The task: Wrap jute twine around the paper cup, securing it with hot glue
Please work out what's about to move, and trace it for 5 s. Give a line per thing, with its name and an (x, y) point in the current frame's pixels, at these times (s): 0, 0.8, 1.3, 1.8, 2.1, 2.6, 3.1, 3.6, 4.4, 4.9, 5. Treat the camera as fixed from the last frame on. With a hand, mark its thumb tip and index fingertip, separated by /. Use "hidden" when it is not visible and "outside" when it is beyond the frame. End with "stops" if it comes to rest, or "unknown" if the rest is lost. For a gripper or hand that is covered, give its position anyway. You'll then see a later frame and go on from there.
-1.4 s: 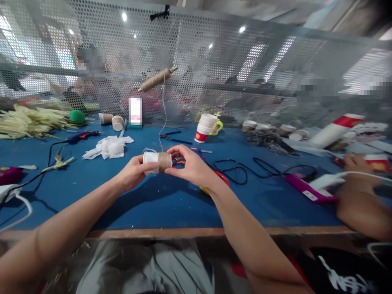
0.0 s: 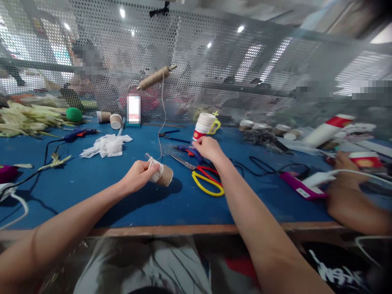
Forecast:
blue hot glue gun: (194, 153) (188, 153) (185, 158) (185, 161) (183, 164) (183, 165) (184, 165) (185, 162) (185, 159) (185, 161) (185, 163)
left hand: (159, 165)/(153, 179) (156, 162)/(151, 174) (155, 160)/(154, 171) stops
right hand: (191, 146)/(192, 149) (181, 162)/(184, 164) (179, 168)/(186, 173) (179, 171)/(188, 175) (180, 172)/(183, 174) (181, 173)/(184, 176) (181, 174)/(184, 176) (181, 170)/(186, 173) stops

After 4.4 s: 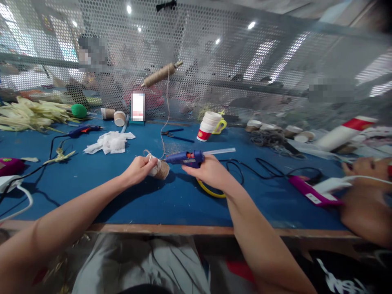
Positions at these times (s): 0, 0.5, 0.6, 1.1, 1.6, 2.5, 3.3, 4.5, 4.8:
blue hot glue gun: (188, 158) (188, 160) (188, 161) (186, 165) (187, 164) (187, 157) (196, 148) (198, 152) (198, 152)
left hand: (157, 159)/(155, 171) (157, 158)/(155, 170) (157, 157)/(156, 169) (157, 156)/(156, 168) (157, 156)/(156, 168) (156, 158)/(155, 170) (159, 162)/(149, 174) (154, 156)/(146, 168) (159, 164)/(151, 174)
right hand: (184, 167)/(190, 171) (183, 167)/(188, 171) (183, 169)/(187, 171) (183, 172)/(186, 175) (183, 171)/(188, 175) (181, 166)/(188, 171) (195, 150)/(200, 155) (200, 141)/(200, 149) (168, 143)/(163, 155)

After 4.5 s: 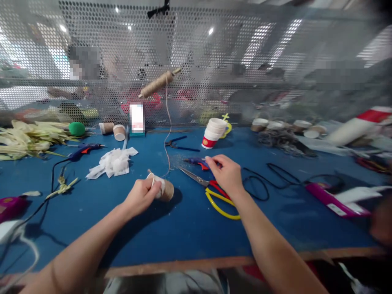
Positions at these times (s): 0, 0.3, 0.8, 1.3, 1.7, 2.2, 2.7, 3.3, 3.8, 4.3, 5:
twine-wrapped paper cup: (162, 189) (167, 197) (168, 196) (170, 200) (171, 201) (172, 199) (171, 198) (164, 188) stops
jute twine strand: (165, 142) (165, 142) (163, 145) (164, 147) (162, 147) (162, 147) (162, 147) (161, 147) (161, 147) (161, 148) (162, 151)
left hand: (160, 182)/(152, 195) (166, 192)/(158, 203) (165, 187)/(160, 200) (169, 188)/(168, 198) (169, 190)/(169, 199) (168, 193)/(165, 204) (168, 194)/(163, 206) (165, 185)/(167, 182) (167, 190)/(165, 181) (164, 188)/(165, 181) (162, 185)/(164, 184)
right hand: (207, 159)/(208, 166) (173, 170)/(169, 179) (170, 176)/(169, 177) (175, 176)/(176, 175) (173, 177)/(174, 176) (170, 181)/(171, 180) (168, 182)/(170, 182) (171, 179)/(168, 177) (169, 182)/(166, 177) (169, 184)/(167, 176) (170, 192)/(167, 181)

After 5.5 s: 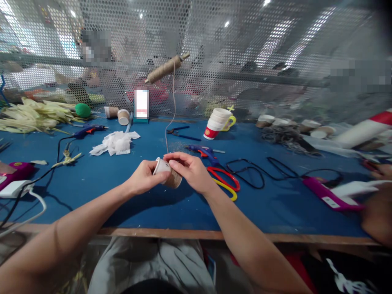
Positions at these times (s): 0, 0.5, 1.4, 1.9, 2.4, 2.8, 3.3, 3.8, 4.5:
twine-wrapped paper cup: (168, 174) (167, 177) (164, 173) (162, 170) stops
blue hot glue gun: (204, 152) (204, 152) (203, 149) (203, 148) (196, 146) (193, 151) (191, 161) stops
left hand: (171, 173)/(166, 177) (170, 166)/(162, 178) (166, 162)/(159, 174) (164, 161)/(159, 172) (163, 159)/(160, 172) (160, 157)/(159, 168) stops
right hand: (170, 162)/(164, 157) (168, 164)/(161, 163) (189, 145)/(187, 143) (205, 153)/(205, 152) (189, 159)/(187, 155) (187, 164)/(188, 163) (185, 170)/(185, 169) stops

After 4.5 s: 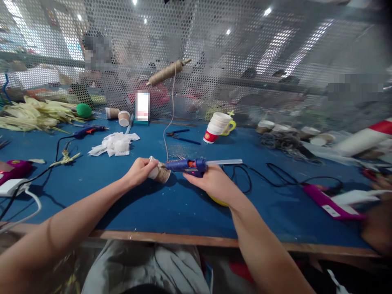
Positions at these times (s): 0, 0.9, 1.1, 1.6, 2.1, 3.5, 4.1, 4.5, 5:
left hand: (159, 160)/(159, 171) (160, 163)/(155, 177) (161, 165)/(156, 177) (162, 165)/(157, 177) (160, 162)/(156, 175) (160, 164)/(155, 176) (161, 165)/(154, 177) (160, 163)/(152, 176) (160, 162)/(158, 174)
right hand: (185, 175)/(183, 174) (187, 172)/(188, 174) (187, 170)/(193, 176) (187, 171)/(195, 177) (186, 173)/(185, 174) (185, 170)/(192, 176) (185, 170)/(196, 176) (186, 172)/(197, 177) (186, 175)/(193, 180)

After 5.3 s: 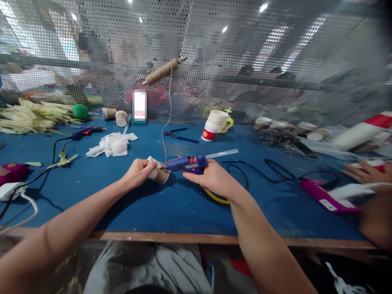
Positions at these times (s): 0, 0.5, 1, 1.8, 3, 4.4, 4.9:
twine-wrapped paper cup: (159, 173) (161, 173) (162, 171) (167, 179) stops
blue hot glue gun: (189, 164) (191, 160) (199, 149) (202, 151) stops
left hand: (158, 161)/(156, 173) (159, 164)/(151, 176) (160, 168)/(152, 181) (165, 181)/(159, 193) (168, 174)/(161, 189) (162, 178)/(151, 193) (162, 177)/(151, 193)
right hand: (184, 173)/(190, 177) (185, 170)/(196, 175) (192, 157)/(196, 158) (174, 148)/(173, 164) (177, 146)/(176, 148) (166, 158)/(166, 161) (162, 162)/(163, 165)

